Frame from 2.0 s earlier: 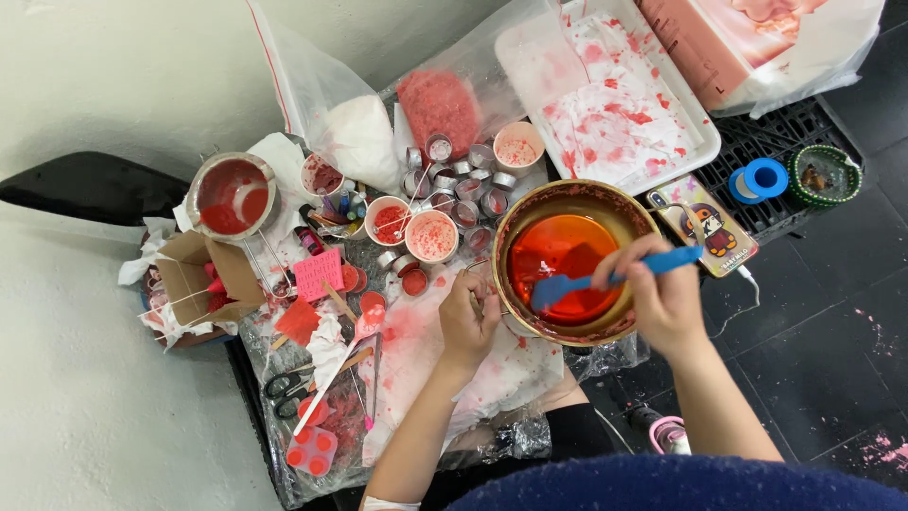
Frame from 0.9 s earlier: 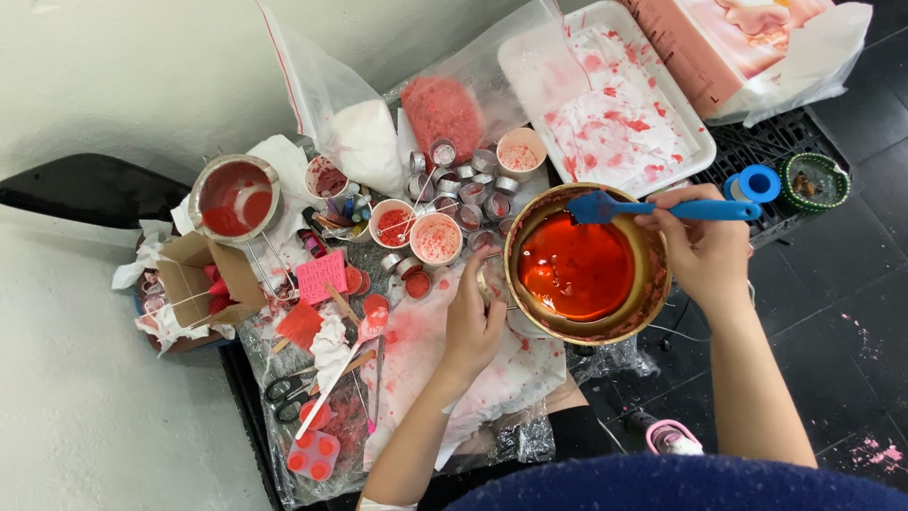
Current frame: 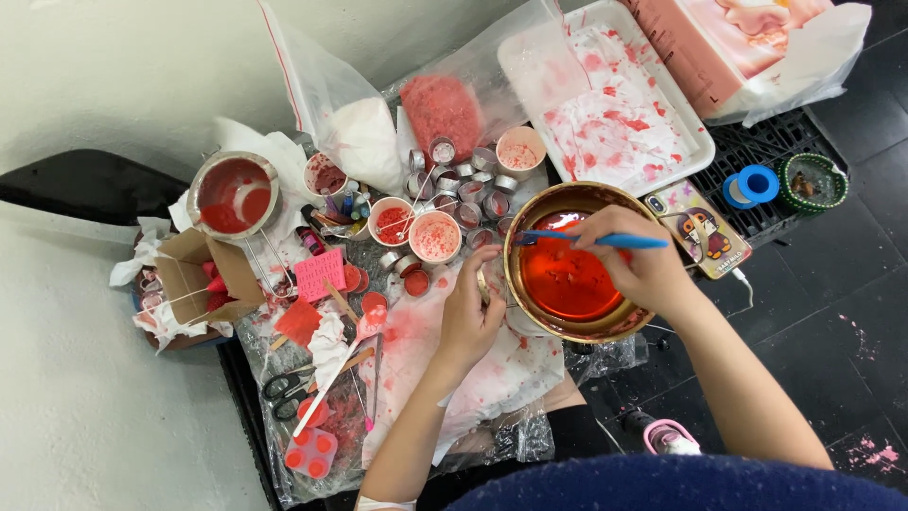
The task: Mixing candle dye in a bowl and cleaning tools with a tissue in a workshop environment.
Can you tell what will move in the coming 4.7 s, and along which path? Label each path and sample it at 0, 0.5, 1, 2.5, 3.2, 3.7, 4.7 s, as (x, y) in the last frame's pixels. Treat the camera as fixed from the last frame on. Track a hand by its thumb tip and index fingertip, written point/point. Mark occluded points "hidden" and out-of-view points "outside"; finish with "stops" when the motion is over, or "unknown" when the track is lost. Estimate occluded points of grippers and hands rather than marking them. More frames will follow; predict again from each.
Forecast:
blue silicone spatula: (589, 238) (590, 211) (561, 252) (576, 259) (557, 274) (544, 286) (586, 294)
left hand: (493, 297)/(490, 252) (495, 290)/(490, 257) (496, 291)/(490, 264) (495, 290)/(490, 265) (499, 293)/(493, 276) stops
right hand: (591, 244)/(589, 241) (591, 212)/(583, 206) (573, 265)/(557, 259) (576, 260)/(568, 261) (554, 278)/(549, 274) (534, 306)/(540, 294) (584, 299)/(580, 306)

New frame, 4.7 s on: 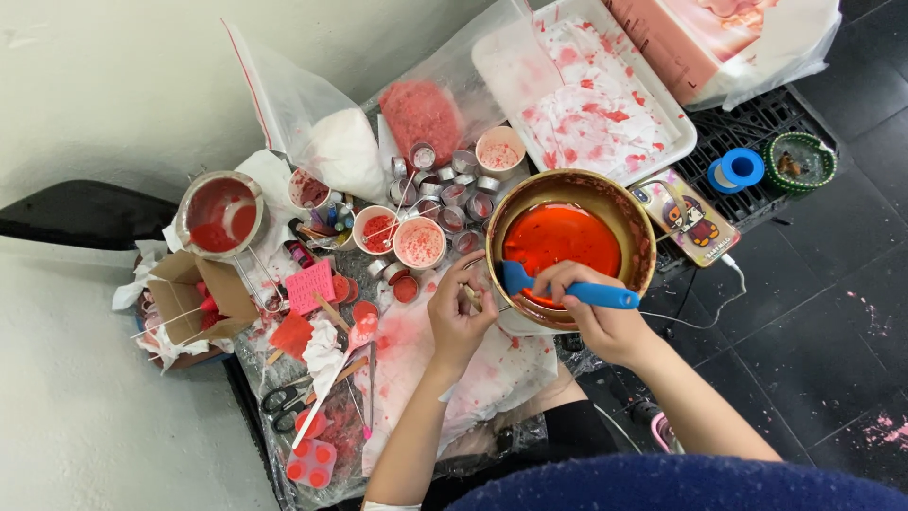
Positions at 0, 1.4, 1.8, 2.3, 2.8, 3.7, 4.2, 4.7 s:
blue silicone spatula: (565, 288) (647, 213) (636, 194) (572, 188) (538, 231) (510, 236) (507, 279) (572, 264)
left hand: (488, 296)/(477, 283) (505, 322)/(486, 329) (503, 326)/(485, 333) (500, 331)/(484, 335) (500, 332)/(484, 334) (498, 332)/(479, 332) stops
right hand: (563, 294)/(560, 301) (637, 213)/(669, 200) (629, 192)/(655, 176) (570, 191)/(580, 180) (543, 241)/(541, 237) (507, 244)/(508, 234) (504, 301)/(505, 288) (569, 281)/(573, 275)

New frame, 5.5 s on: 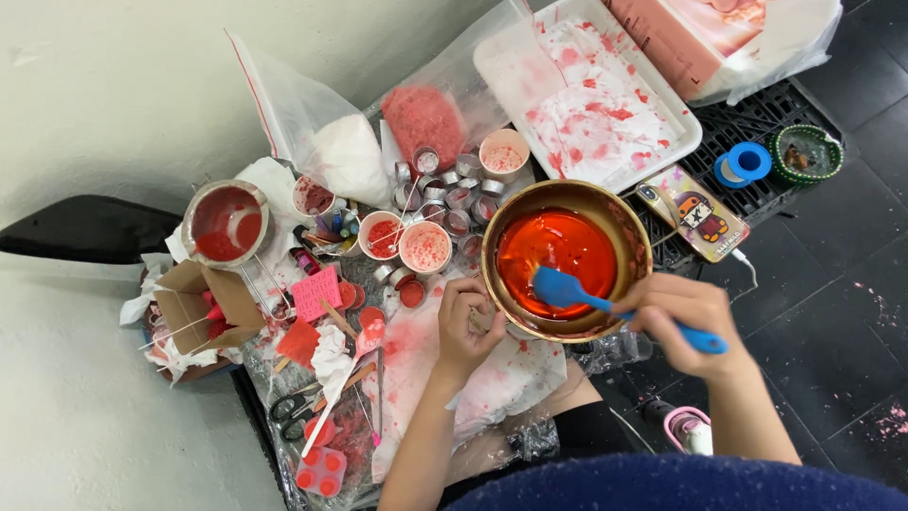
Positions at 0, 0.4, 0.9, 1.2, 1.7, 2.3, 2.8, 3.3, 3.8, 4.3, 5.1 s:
blue silicone spatula: (627, 312) (620, 294) (572, 306) (568, 293) (566, 274) (572, 297) (641, 255) (601, 212) (559, 218) (537, 255) (541, 285)
left hand: (504, 312)/(482, 307) (488, 309)/(474, 293) (478, 312)/(465, 303) (477, 314)/(465, 298) (476, 311)/(464, 298) (480, 312)/(467, 300) (483, 314)/(467, 302) (475, 314)/(465, 297) stops
right hand: (644, 306)/(641, 324) (628, 302)/(625, 304) (608, 323)/(578, 325) (604, 305)/(573, 314) (567, 290)/(573, 289) (576, 332)/(574, 330) (646, 258)/(645, 245) (599, 219)/(604, 207) (560, 223)/(560, 217) (547, 266)/(543, 267) (547, 299)/(547, 298)

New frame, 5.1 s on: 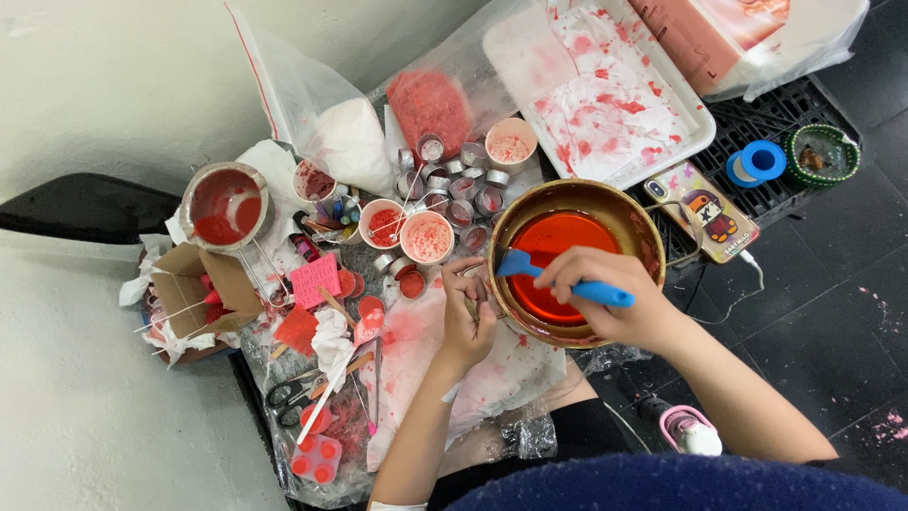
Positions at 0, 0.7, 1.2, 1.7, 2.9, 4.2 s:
blue silicone spatula: (560, 278) (595, 305) (587, 335) (617, 326) (601, 315) (675, 248)
left hand: (484, 299)/(475, 289) (500, 301)/(471, 294) (506, 302)/(474, 295) (509, 301)/(478, 294) (515, 297)/(482, 290) (519, 304)/(488, 294)
right hand: (565, 293)/(566, 292) (593, 317)/(606, 310) (578, 348)/(599, 343) (614, 338)/(630, 337) (608, 349)/(613, 336) (683, 247)/(692, 237)

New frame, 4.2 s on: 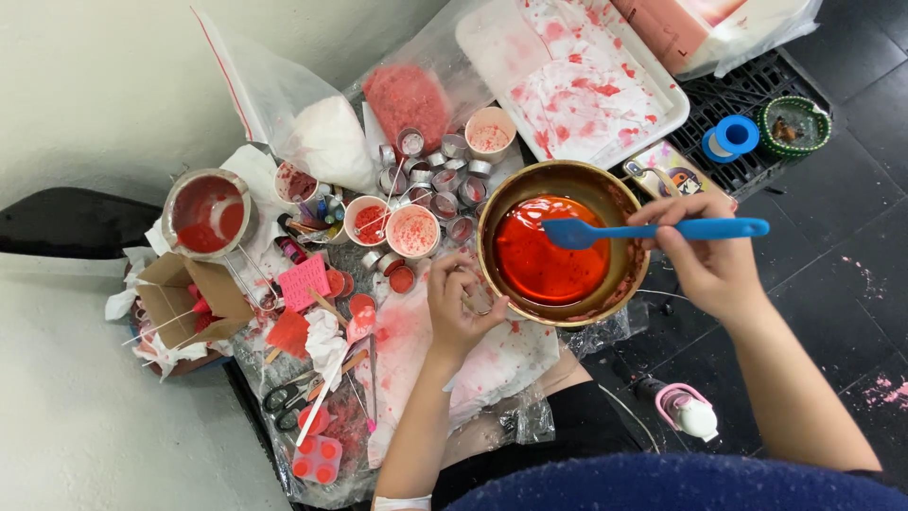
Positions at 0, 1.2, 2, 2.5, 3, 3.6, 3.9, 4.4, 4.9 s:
blue silicone spatula: (653, 231) (661, 264) (625, 257) (680, 252) (676, 216) (662, 180) (669, 188) (617, 166) (605, 164)
left hand: (505, 297)/(474, 289) (505, 307)/(479, 311) (495, 307)/(483, 313) (527, 327)/(498, 333) (531, 329)/(510, 339) (520, 329)/(506, 339) (518, 327)/(503, 338) (518, 334)/(501, 343) (511, 332)/(493, 340)
right hand: (660, 230)/(668, 219) (661, 247)/(668, 243) (646, 273)/(639, 274) (677, 253)/(702, 239) (675, 215)/(699, 207) (663, 171)/(685, 164) (663, 181)/(688, 172) (617, 161)/(632, 144) (607, 162)/(616, 148)

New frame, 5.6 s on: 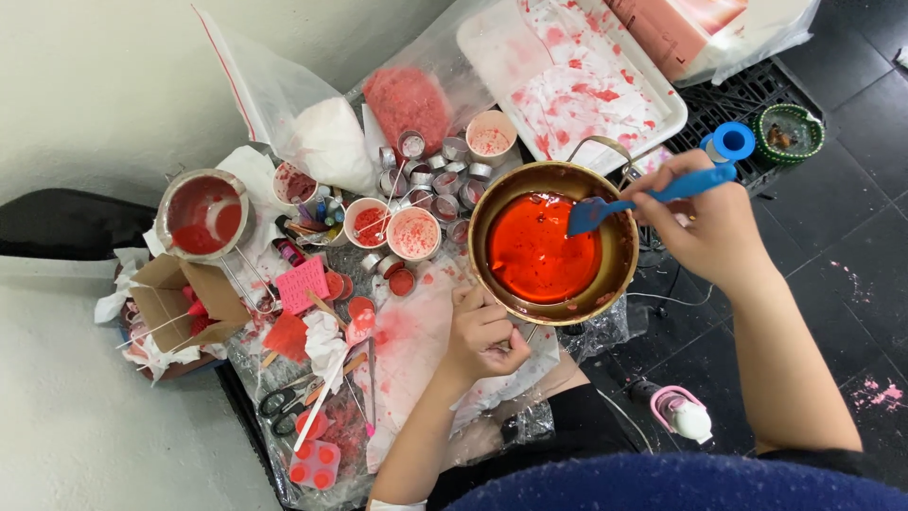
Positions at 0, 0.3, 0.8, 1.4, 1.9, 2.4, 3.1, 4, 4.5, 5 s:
blue silicone spatula: (647, 197) (664, 221) (647, 238) (643, 228) (649, 216) (676, 251) (652, 215) (657, 223) (667, 218) (657, 282)
right hand: (642, 198)/(660, 184) (653, 225)/(683, 206) (638, 243)/(666, 237) (643, 231)/(663, 227) (642, 211)/(668, 202) (667, 248)/(695, 237) (643, 212)/(673, 204) (648, 230)/(666, 213) (660, 235)/(660, 215) (657, 270)/(666, 279)

